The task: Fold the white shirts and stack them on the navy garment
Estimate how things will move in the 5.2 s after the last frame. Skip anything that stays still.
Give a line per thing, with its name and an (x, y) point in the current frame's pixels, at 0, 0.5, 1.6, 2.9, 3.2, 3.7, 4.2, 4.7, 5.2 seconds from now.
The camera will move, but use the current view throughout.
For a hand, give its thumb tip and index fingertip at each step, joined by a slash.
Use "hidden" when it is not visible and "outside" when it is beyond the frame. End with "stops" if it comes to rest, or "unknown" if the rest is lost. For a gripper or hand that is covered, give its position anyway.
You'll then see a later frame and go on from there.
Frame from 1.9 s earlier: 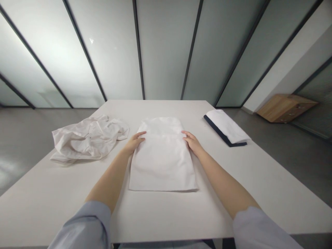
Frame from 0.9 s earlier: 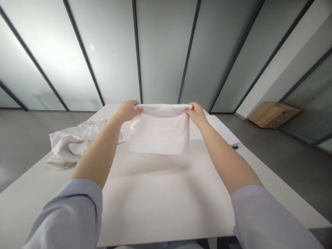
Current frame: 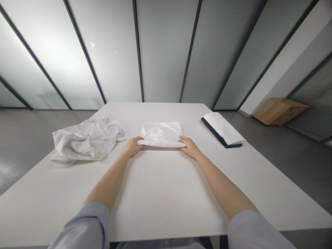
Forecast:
folded white shirt: (162, 135) (162, 138) (161, 142) (165, 148) (166, 153) (174, 149) (200, 141) (215, 130) (222, 125)
left hand: (141, 145)/(143, 140) (145, 147)/(147, 143) (146, 142)/(148, 136) (146, 138)/(143, 134) (140, 135)/(138, 132) (140, 136)/(139, 133) stops
right hand: (182, 148)/(177, 142) (180, 149)/(178, 144) (176, 143)/(175, 137) (164, 145)/(170, 144) (164, 149)/(171, 148) (175, 145)/(178, 145) (205, 139)/(205, 136) (219, 127)/(226, 127) (229, 127)/(232, 126)

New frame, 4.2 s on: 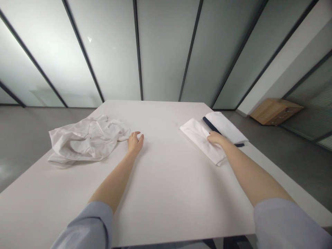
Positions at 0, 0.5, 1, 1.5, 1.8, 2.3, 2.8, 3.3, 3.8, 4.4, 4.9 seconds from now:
folded white shirt: (202, 140) (218, 130) (224, 125) (227, 126) stops
white long-sleeved shirt: (87, 138) (87, 138) (87, 138) (87, 138) (87, 138) (87, 138) (87, 138) (89, 134) (155, 123) (167, 134) (168, 134)
left hand: (141, 136)/(141, 133) (141, 135)/(141, 134) (141, 135)/(140, 134) (144, 138)/(143, 137) (146, 142)/(145, 140) (146, 143)/(146, 141) (133, 139)/(129, 131) (94, 124)/(97, 126) (171, 141)/(171, 134) (164, 150)/(168, 146) (159, 142)/(157, 138)
right hand: (207, 138)/(207, 136) (222, 126)/(228, 126) (231, 127)/(234, 126) (219, 126)/(221, 122) (183, 141)/(182, 137) (179, 146)/(178, 142) (180, 146)/(178, 142) (180, 145)/(178, 142) (190, 139)/(188, 133) (176, 150)/(174, 140) (185, 139)/(184, 144)

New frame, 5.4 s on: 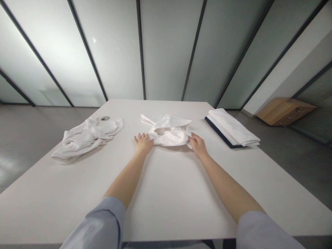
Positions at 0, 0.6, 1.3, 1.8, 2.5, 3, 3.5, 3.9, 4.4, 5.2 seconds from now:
white long-sleeved shirt: (169, 133) (170, 143) (170, 150) (171, 153) (170, 152) (170, 147) (167, 139) (165, 137) (165, 134) (168, 136)
left hand: (152, 140)/(149, 135) (160, 144)/(162, 140) (154, 137)/(153, 130) (164, 148)/(164, 141) (156, 148)/(157, 143) (170, 153)/(164, 147) (156, 141)/(158, 138) (141, 127)/(142, 135) (120, 127)/(117, 124) (160, 142)/(158, 140)
right hand: (189, 137)/(186, 140) (179, 142)/(178, 136) (184, 148)/(185, 152) (174, 131)/(175, 135) (175, 140)/(178, 137) (175, 136)/(181, 134) (174, 146)/(172, 143) (187, 134)/(187, 140) (217, 128)/(218, 127) (185, 141)/(187, 139)

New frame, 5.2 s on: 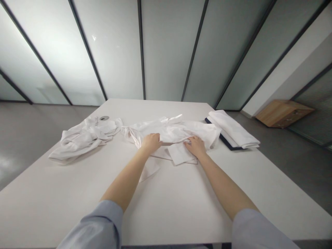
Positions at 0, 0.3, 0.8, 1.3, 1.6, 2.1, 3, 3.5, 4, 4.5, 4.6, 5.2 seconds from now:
white long-sleeved shirt: (169, 137) (169, 136) (166, 135) (167, 134) (168, 136) (167, 138) (169, 144) (167, 141) (168, 144) (168, 142) stops
left hand: (160, 143)/(158, 141) (163, 148)/(161, 146) (159, 142)/(156, 145) (162, 149)/(154, 141) (159, 158)/(161, 143) (159, 143)/(154, 139) (159, 159)/(158, 141) (162, 153)/(156, 139) (160, 156)/(159, 142) (156, 154)/(155, 139) (155, 147)/(151, 137) (151, 138)/(148, 136)
right hand: (185, 142)/(187, 140) (188, 140)/(188, 138) (205, 137)/(203, 133) (182, 142)/(184, 139) (187, 139)/(187, 135) (174, 147)/(174, 147) (179, 155)/(176, 142) (180, 138)/(181, 136) (187, 134)/(185, 132) (194, 130)/(193, 133) (196, 139)/(196, 144) (193, 147)/(190, 141)

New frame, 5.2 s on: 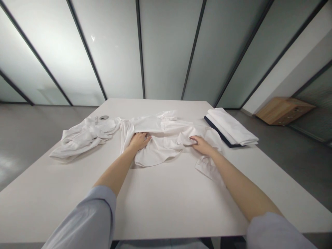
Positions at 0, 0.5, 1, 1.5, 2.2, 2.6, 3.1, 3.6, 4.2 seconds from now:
white long-sleeved shirt: (166, 139) (166, 140) (167, 144) (166, 154) (168, 160) (166, 157) stops
left hand: (150, 137)/(147, 135) (151, 139)/(148, 135) (154, 151)/(153, 137) (155, 135)/(151, 129) (156, 145)/(149, 135) (153, 139)/(147, 133) (152, 144)/(149, 137) (151, 144)/(148, 138) (153, 147)/(149, 137)
right hand: (192, 145)/(189, 139) (199, 120)/(197, 116) (187, 138)/(186, 137) (181, 146)/(183, 145) (178, 141)/(180, 134) (188, 143)/(190, 141) (186, 142)/(189, 137) (187, 143)/(188, 138) (186, 145)/(188, 138)

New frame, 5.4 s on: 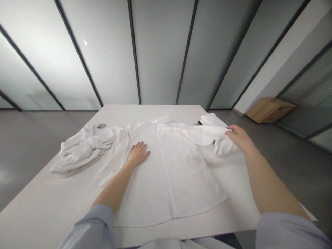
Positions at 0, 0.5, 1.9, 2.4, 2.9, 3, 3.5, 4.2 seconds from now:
left hand: (148, 152)/(146, 145) (144, 146)/(147, 148) (141, 158)/(142, 158) (146, 147)/(146, 148) (145, 147)/(147, 147) (146, 148)/(147, 146) (150, 152)/(148, 147) (150, 164)/(153, 160)
right hand: (223, 133)/(221, 129) (178, 149)/(175, 146) (194, 136)/(193, 132) (182, 130)/(183, 130) (186, 120)/(184, 121) (189, 119)/(186, 120) (180, 148)/(181, 140) (189, 141)/(188, 138)

